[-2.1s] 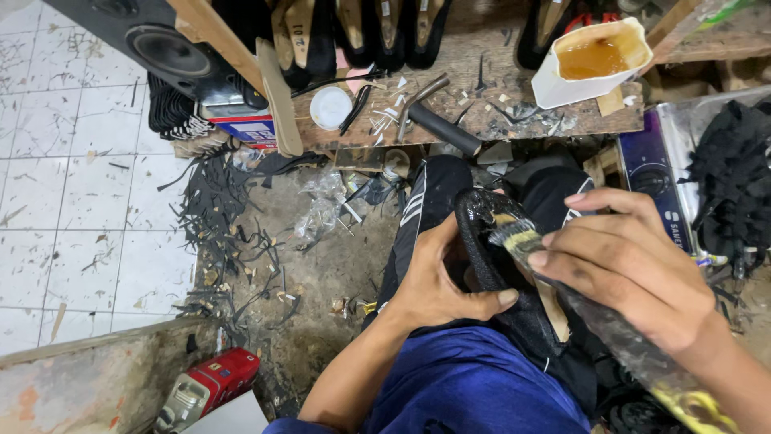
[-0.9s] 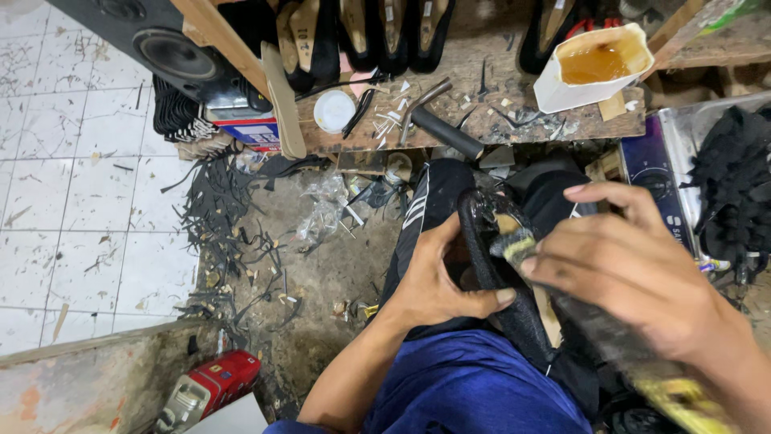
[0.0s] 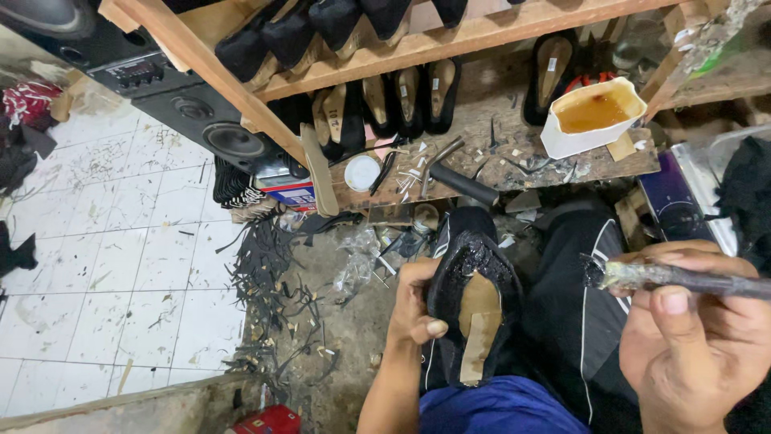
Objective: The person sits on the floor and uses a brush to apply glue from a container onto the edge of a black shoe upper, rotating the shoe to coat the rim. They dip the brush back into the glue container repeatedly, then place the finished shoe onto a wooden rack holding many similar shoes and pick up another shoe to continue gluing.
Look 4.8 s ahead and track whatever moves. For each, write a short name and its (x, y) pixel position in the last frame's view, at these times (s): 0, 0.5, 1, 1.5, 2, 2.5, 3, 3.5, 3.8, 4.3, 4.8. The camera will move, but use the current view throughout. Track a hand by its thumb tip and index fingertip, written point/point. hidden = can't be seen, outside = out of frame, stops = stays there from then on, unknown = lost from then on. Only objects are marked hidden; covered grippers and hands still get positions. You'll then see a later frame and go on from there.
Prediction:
black shoe with tan sole: (475, 311) (465, 312) (456, 273) (457, 308) (462, 306) (462, 309) (461, 321) (454, 326) (453, 325) (443, 307) (446, 303)
glue brush with yellow-tipped handle: (699, 280) (684, 282) (627, 256) (551, 397) (546, 390) (532, 416) (548, 305) (542, 285) (559, 278) (592, 280) (707, 291)
left hand: (441, 324)/(458, 270) (438, 309)/(460, 254) (474, 302)/(436, 233) (485, 347)/(443, 285) (488, 347)/(448, 282) (490, 349)/(449, 284) (484, 362)/(449, 295) (483, 358)/(445, 298) (482, 356)/(443, 297) (468, 331)/(427, 278) (425, 328)/(423, 258)
right hand: (666, 297)/(672, 287) (650, 292)/(655, 280) (581, 272)/(577, 260) (495, 346)/(498, 342) (495, 346)/(490, 341) (494, 378)/(485, 353) (505, 340)/(503, 324) (509, 313)/(505, 298) (511, 307)/(510, 293) (532, 295)/(532, 283) (687, 308)/(678, 298)

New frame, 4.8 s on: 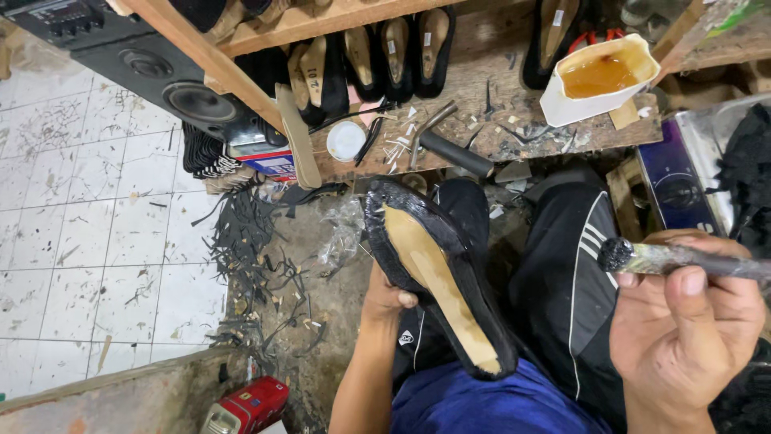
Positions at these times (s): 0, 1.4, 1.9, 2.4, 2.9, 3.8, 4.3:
black shoe with tan sole: (436, 275) (479, 278) (479, 280) (480, 279) (478, 279) (463, 287) (449, 278)
glue brush with yellow-tipped handle: (705, 262) (557, 343) (545, 344) (536, 346) (527, 349) (684, 308) (718, 168)
left hand: (415, 301)/(413, 230) (469, 323)/(473, 247) (471, 323)/(473, 247) (474, 324)/(476, 245) (473, 324)/(475, 246) (444, 324)/(451, 265) (419, 278)/(444, 231)
right hand: (684, 279)/(674, 269) (528, 303)/(532, 264) (536, 303)/(526, 268) (539, 299)/(522, 270) (524, 306)/(515, 280) (637, 301)/(656, 291) (672, 178)/(691, 167)

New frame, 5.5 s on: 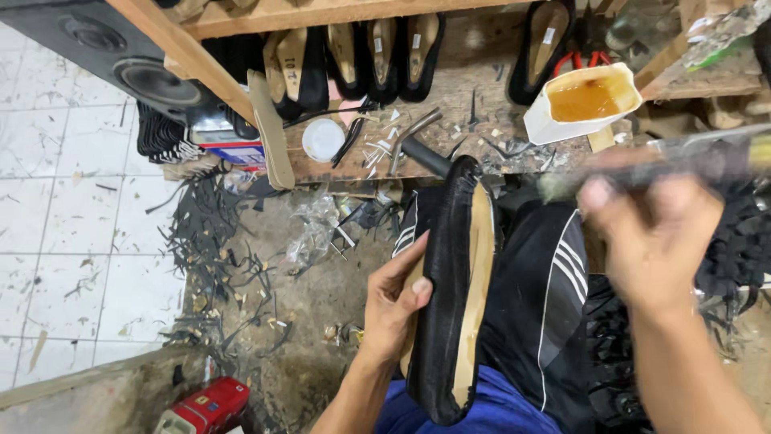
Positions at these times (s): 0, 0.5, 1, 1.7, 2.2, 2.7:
black shoe with tan sole: (454, 289) (457, 304) (457, 312) stops
glue brush with yellow-tipped handle: (663, 169) (638, 258) (646, 249) (608, 322) (601, 336) (573, 380)
left hand: (428, 285)/(429, 239) (433, 318)/(430, 253) (438, 330)/(433, 263) (429, 319)/(428, 257) (428, 318)/(432, 258) (420, 300)/(430, 250)
right hand: (591, 181)/(597, 171) (534, 244)/(548, 219) (541, 239)/(551, 216) (514, 283)/(523, 265) (510, 279)/(524, 263) (511, 331)/(503, 299)

